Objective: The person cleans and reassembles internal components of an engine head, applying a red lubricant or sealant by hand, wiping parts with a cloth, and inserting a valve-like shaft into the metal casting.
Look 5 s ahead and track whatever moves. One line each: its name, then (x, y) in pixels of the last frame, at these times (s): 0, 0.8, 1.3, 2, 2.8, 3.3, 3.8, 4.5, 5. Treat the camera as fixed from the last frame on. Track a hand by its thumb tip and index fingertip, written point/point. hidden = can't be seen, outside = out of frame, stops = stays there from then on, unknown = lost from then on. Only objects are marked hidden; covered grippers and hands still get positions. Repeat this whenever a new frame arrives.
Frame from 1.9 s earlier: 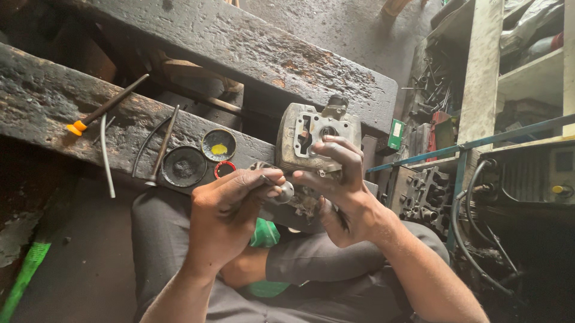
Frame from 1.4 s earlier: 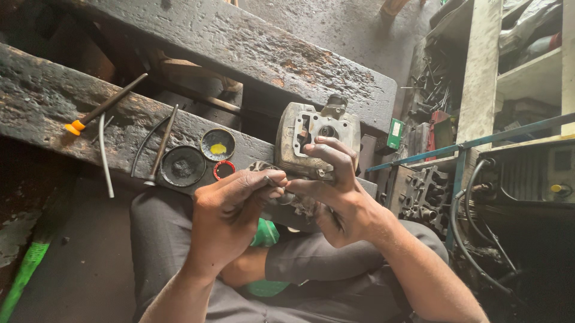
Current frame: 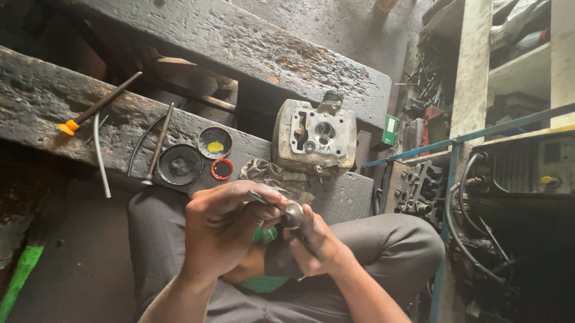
steel engine valve: (278, 208) (129, 156) (116, 151) (133, 146) (251, 169) (247, 172) (247, 177) (242, 175) (195, 157)
left hand: (265, 199)/(273, 197) (129, 153)/(122, 151) (110, 148)/(105, 147) (130, 144)/(125, 143) (250, 170)/(246, 146) (249, 174)/(246, 158) (250, 178)/(241, 167) (242, 176)/(241, 167) (199, 153)/(185, 146)
right hand: (293, 236)/(304, 201) (264, 187)/(235, 158) (263, 178)/(236, 156) (262, 181)/(235, 157) (280, 222)/(293, 161) (285, 223)/(282, 168) (287, 228)/(278, 172) (281, 226)/(273, 166) (256, 191)/(256, 158)

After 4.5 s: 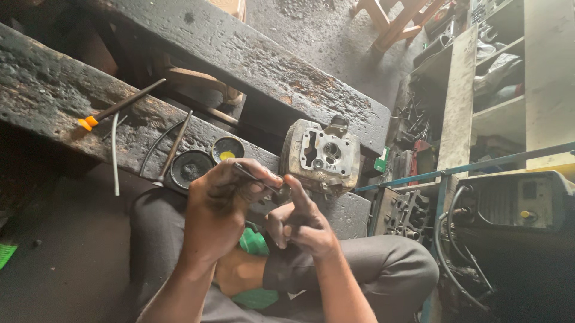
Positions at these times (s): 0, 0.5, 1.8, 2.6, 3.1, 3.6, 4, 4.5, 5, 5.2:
steel engine valve: (264, 182) (226, 161) (231, 167) (237, 170) (272, 186) (316, 171) (342, 154) (253, 173) stops
left hand: (264, 184)/(265, 174) (230, 158)/(218, 150) (236, 165)/(224, 157) (245, 170)/(235, 161) (273, 189)/(268, 181) (302, 192)/(312, 178) (272, 162)/(269, 153) (133, 135)/(161, 141) (124, 128)/(155, 134) (127, 129)/(158, 136)
right hand: (291, 235)/(290, 177) (262, 201)/(266, 169) (260, 193)/(270, 179) (260, 195)/(268, 192) (309, 194)/(295, 165) (317, 184)/(323, 162) (349, 159)/(366, 148) (250, 174)/(258, 164) (247, 177)/(253, 166) (247, 176)/(253, 167)

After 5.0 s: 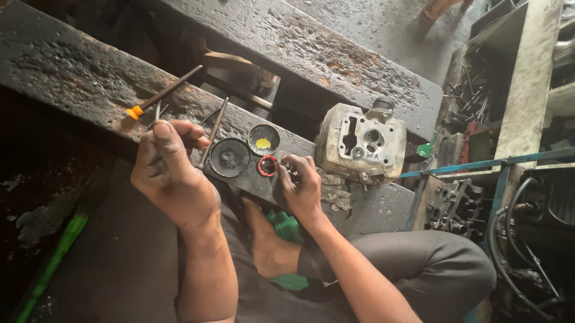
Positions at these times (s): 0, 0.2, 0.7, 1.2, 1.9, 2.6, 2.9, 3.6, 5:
steel engine valve: (283, 166) (283, 167) (286, 167) (402, 147) (380, 139) (369, 136) (370, 143) stops
left hand: (161, 125)/(190, 129) (163, 127)/(193, 132) (160, 127)/(194, 132) (183, 126)/(214, 136) (184, 124)/(215, 136) (189, 121)/(220, 134) (199, 121)/(225, 133) (238, 130)/(254, 137) (255, 121)/(262, 105)
right hand: (280, 168)/(286, 157) (280, 167)/(286, 158) (282, 165)/(289, 155) (396, 136)/(410, 135) (381, 136)/(391, 131) (361, 158)/(368, 140) (375, 147)/(380, 133) (304, 197)/(298, 182) (303, 196)/(296, 179)

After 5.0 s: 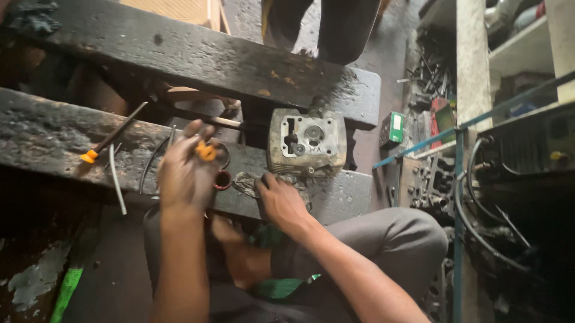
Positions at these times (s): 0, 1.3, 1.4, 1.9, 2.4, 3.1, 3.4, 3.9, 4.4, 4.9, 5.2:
dirty grey rag: (261, 186) (261, 186) (261, 186) (261, 186) (261, 186) (261, 186) (261, 186) (261, 186) (258, 182) (275, 183) (270, 179)
small orange piece: (208, 154) (254, 177) (253, 178) (230, 171) (205, 164) (207, 162) (198, 165) (213, 164) (226, 169) (236, 177) (232, 174)
small orange piece: (203, 147) (256, 172) (257, 172) (264, 173) hidden hidden hidden hidden hidden hidden hidden
left hand: (191, 136)/(197, 121) (252, 167)/(259, 169) (252, 167)/(259, 169) (229, 146)/(235, 148) (203, 139)/(208, 136) (204, 142)/(206, 137) (196, 145)/(198, 140) (230, 148)/(231, 146) (249, 160)/(244, 153) (261, 180)/(263, 166) (256, 173)/(260, 169)
right hand: (268, 195)/(259, 181) (256, 188)/(257, 161) (256, 188)/(257, 161) (267, 189)/(263, 165) (380, 304)/(352, 309) (280, 216)/(268, 196) (282, 212)/(275, 197) (277, 206)/(269, 190) (274, 205)/(264, 189) (289, 172)/(287, 168) (290, 170)/(294, 173)

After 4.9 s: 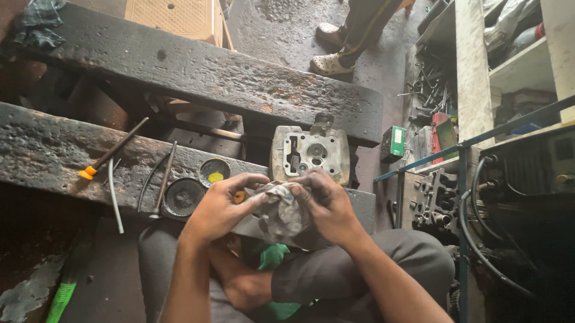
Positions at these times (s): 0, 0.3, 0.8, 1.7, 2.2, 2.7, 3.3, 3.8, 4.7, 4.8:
dirty grey rag: (281, 209) (276, 204) (269, 200) (282, 202) (277, 195) (274, 200) (330, 191) (325, 183) stops
small orange piece: (239, 196) (235, 193) (236, 194) (253, 201) hidden hidden hidden hidden hidden hidden
left hand: (264, 199)/(267, 184) (260, 192)/(264, 188) (261, 188)/(265, 183) (278, 201)/(283, 187) (264, 181)/(270, 181) (270, 188)/(274, 182) (312, 217)/(308, 209) (313, 211)/(307, 208) (317, 197)/(304, 205) (316, 196)/(304, 204)
right hand: (293, 191)/(291, 187) (295, 189)/(299, 192) (288, 205)/(282, 177) (296, 190)/(285, 190) (294, 193)/(285, 189) (291, 189)/(279, 183) (355, 155)/(348, 150) (339, 149)/(338, 152) (319, 151)/(323, 144) (321, 151)/(325, 144)

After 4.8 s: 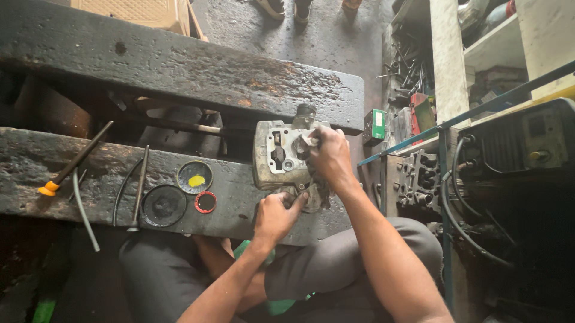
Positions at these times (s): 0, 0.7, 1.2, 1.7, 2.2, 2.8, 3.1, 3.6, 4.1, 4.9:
dirty grey rag: (315, 187) (316, 185) (313, 186) (315, 188) (333, 177) (319, 187) (317, 188) (317, 186) (313, 187) (303, 185)
left hand: (307, 196)/(294, 204) (306, 196)/(294, 201) (306, 196)/(294, 202) (307, 196)/(293, 201) (305, 197)/(289, 203) (301, 197)/(288, 205) (301, 198)/(291, 204) (301, 198)/(293, 206) (298, 194)/(292, 203) (266, 198)/(273, 190)
right hand: (309, 147)/(312, 139) (308, 145)/(314, 142) (311, 145)/(313, 139) (310, 144)/(314, 142) (348, 130)/(345, 134) (318, 144)/(314, 135) (313, 144)/(312, 138) (311, 144)/(310, 136) (309, 143)/(308, 139) (309, 148)/(305, 139)

